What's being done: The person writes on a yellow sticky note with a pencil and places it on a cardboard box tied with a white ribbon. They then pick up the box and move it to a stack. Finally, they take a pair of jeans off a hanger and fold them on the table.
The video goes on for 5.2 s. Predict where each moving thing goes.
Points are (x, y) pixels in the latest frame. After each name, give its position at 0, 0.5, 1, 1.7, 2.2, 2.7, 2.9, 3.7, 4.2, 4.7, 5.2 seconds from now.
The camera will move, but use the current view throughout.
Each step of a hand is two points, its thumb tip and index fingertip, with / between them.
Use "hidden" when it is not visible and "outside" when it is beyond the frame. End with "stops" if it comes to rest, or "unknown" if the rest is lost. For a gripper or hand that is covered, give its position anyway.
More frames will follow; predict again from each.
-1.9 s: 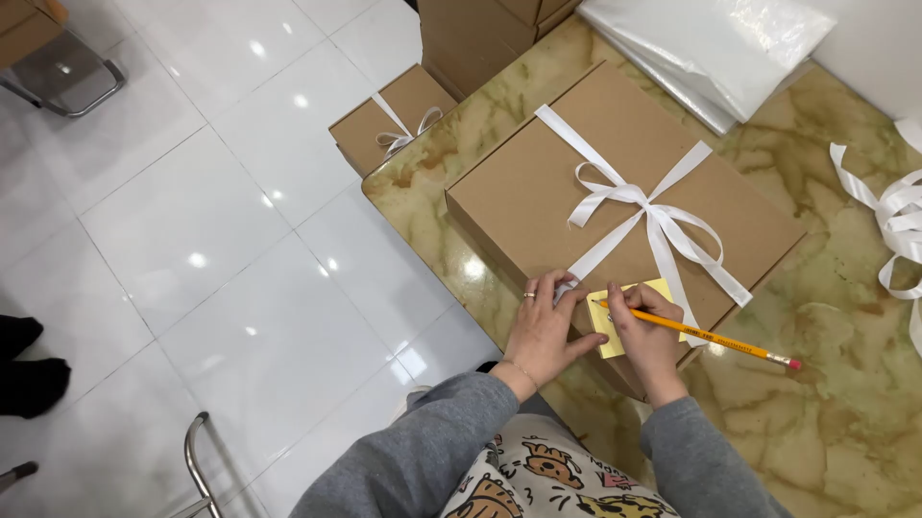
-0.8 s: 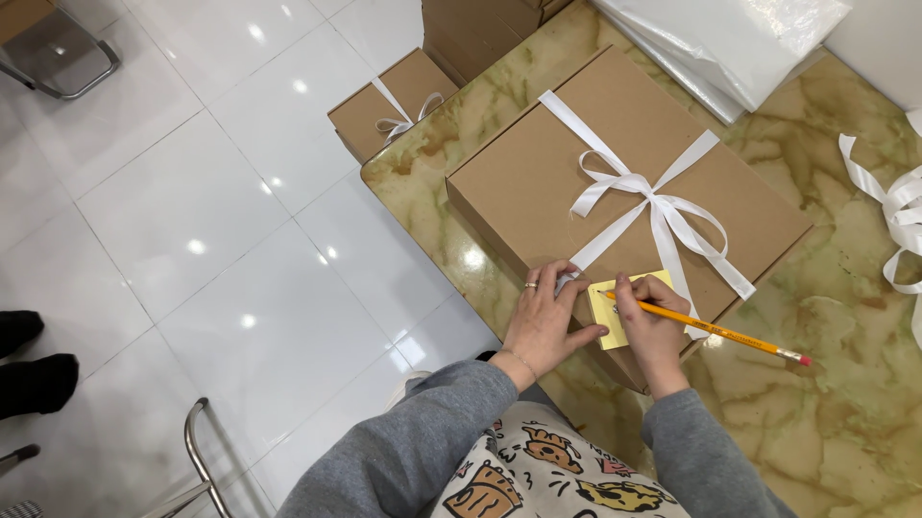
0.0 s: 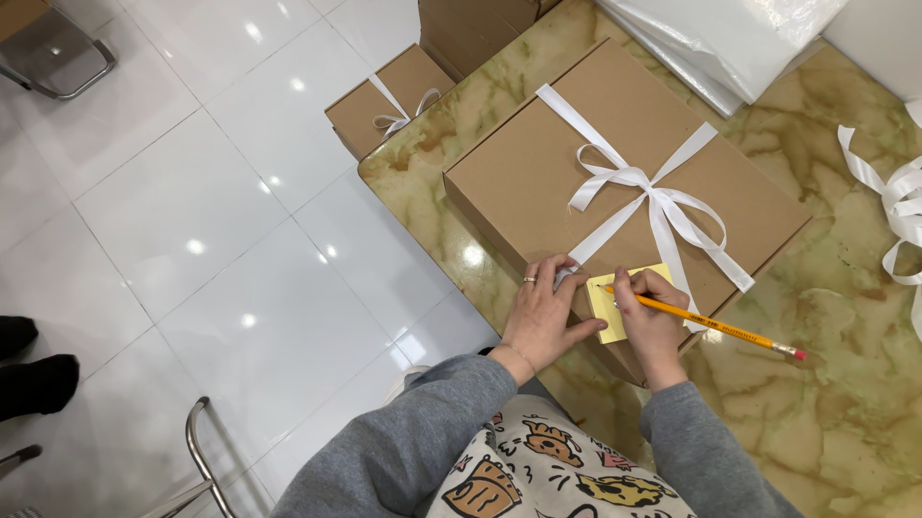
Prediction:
yellow pencil with pink eraser: (702, 319) (704, 321) (699, 324) (729, 323) (720, 316) (715, 316) (721, 317) (717, 322) stops
right hand: (619, 271)/(632, 308) (622, 273)/(634, 309) (624, 269)/(635, 308) (651, 263)/(657, 303) (638, 267)/(648, 301) (637, 266)/(647, 302) (645, 265)/(651, 301) (645, 274)/(654, 307) (648, 268)/(653, 303) (649, 269)/(654, 304) (656, 268)/(660, 304)

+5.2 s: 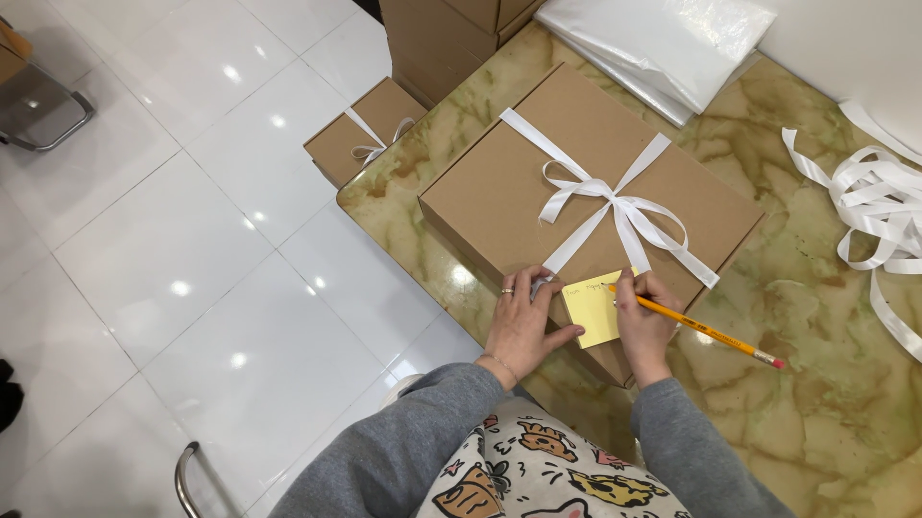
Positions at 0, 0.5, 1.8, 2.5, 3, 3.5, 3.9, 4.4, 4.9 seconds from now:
yellow pencil with pink eraser: (691, 324) (687, 321) (712, 320) (702, 317) (704, 320) (702, 322) (701, 322) (724, 310) (726, 313)
right hand: (627, 274)/(633, 308) (626, 274)/(632, 308) (637, 266)/(644, 301) (633, 266)/(638, 300) (638, 270)/(642, 303) (638, 269)/(643, 304) (639, 269)/(643, 303) (644, 266)/(654, 297) (652, 274)/(662, 303)

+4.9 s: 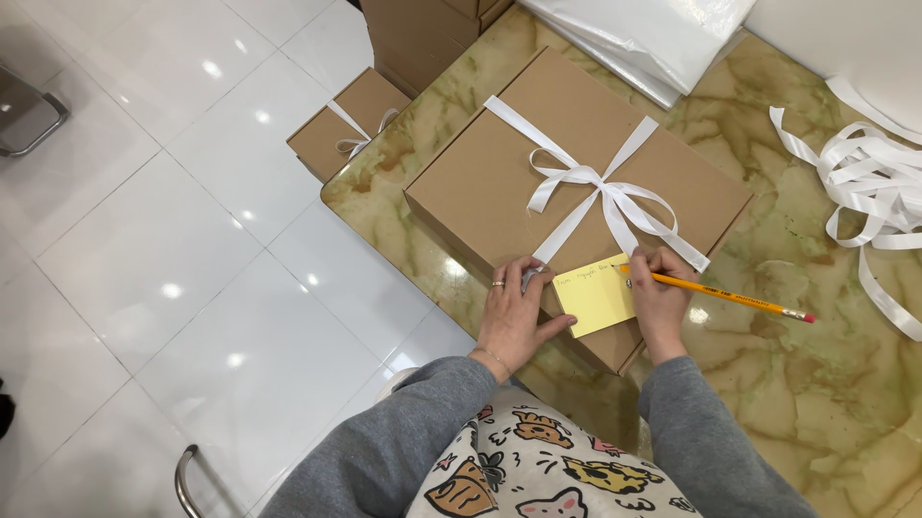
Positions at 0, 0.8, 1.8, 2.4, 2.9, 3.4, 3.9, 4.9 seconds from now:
yellow pencil with pink eraser: (713, 292) (712, 294) (714, 296) (716, 297) (716, 296) (717, 297) (720, 304) (662, 321)
right hand: (639, 256)/(649, 285) (638, 252)/(647, 282) (644, 256)/(651, 285) (645, 255)/(651, 283) (648, 258)/(654, 283) (650, 260)/(654, 285) (659, 253)/(660, 284) (584, 276)/(595, 305)

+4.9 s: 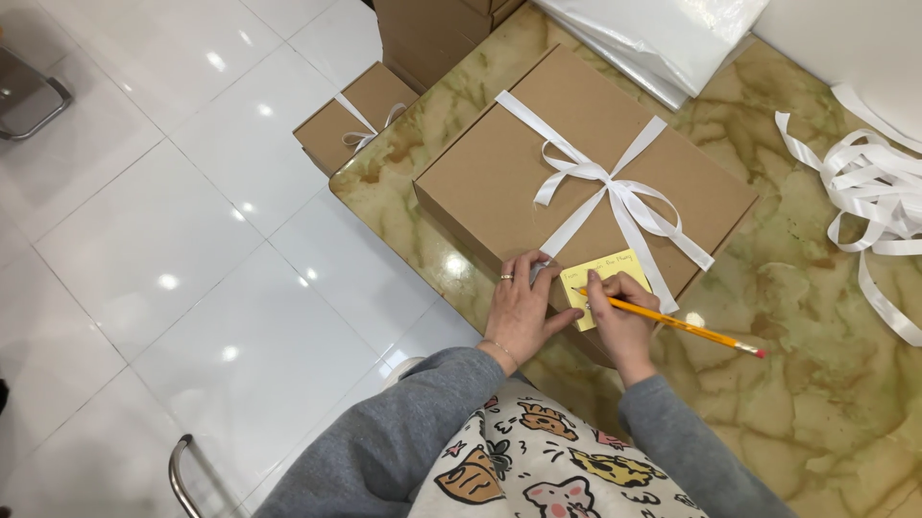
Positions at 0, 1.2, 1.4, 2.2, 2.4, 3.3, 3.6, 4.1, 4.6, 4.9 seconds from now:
yellow pencil with pink eraser: (668, 321) (667, 329) (667, 330) (675, 326) (672, 327) (673, 325) (671, 328) (671, 329) (669, 327) (695, 319)
right hand: (591, 275)/(602, 303) (596, 278)/(603, 313) (599, 276)/(605, 312) (601, 276)/(610, 309) (600, 275)/(608, 309) (603, 275)/(610, 311) (604, 274)/(610, 308) (610, 275)/(616, 310) (603, 271)/(609, 305) (619, 269)/(625, 303)

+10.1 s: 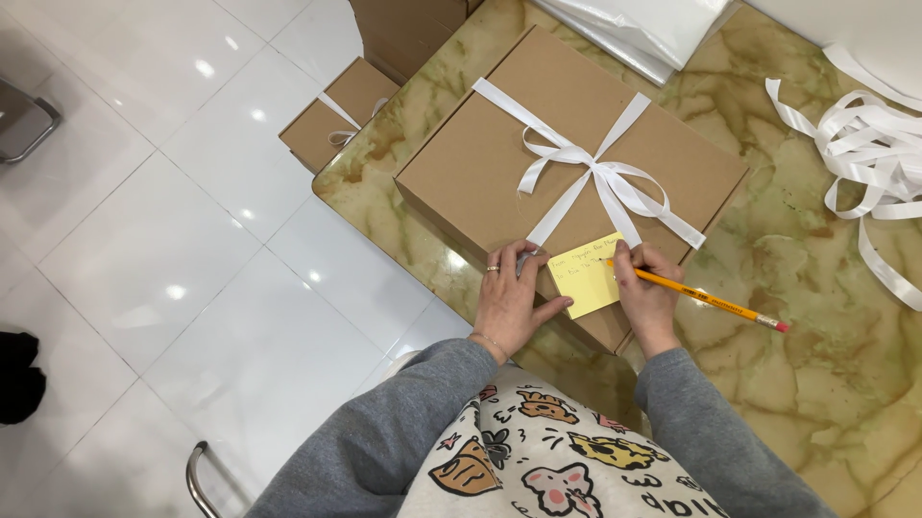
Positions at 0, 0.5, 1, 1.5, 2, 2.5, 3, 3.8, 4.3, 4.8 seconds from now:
yellow pencil with pink eraser: (693, 294) (690, 293) (689, 292) (707, 284) (717, 288) (711, 287) (713, 288) (710, 289) (821, 372) outside
yellow sticky note pad: (594, 275) (593, 274) (593, 275) (594, 277) (593, 276) (591, 277) (592, 279) (594, 278) (605, 285) (654, 295)
left hand: (571, 303)/(543, 260) (571, 302)/(543, 260) (570, 301)/(543, 259) (569, 305)/(544, 261) (569, 305)/(544, 262) (569, 305)/(543, 262) (570, 307)/(543, 263) (571, 306)/(545, 263) (605, 345)/(570, 263) (654, 349)/(614, 277)
right hand: (621, 245)/(631, 279) (623, 246)/(632, 280) (618, 243)/(627, 275) (632, 242)/(642, 273) (643, 246)/(652, 276) (640, 246)/(648, 276) (643, 245)/(651, 275) (634, 240)/(642, 274) (754, 295)/(747, 311) (851, 380)/(836, 389)

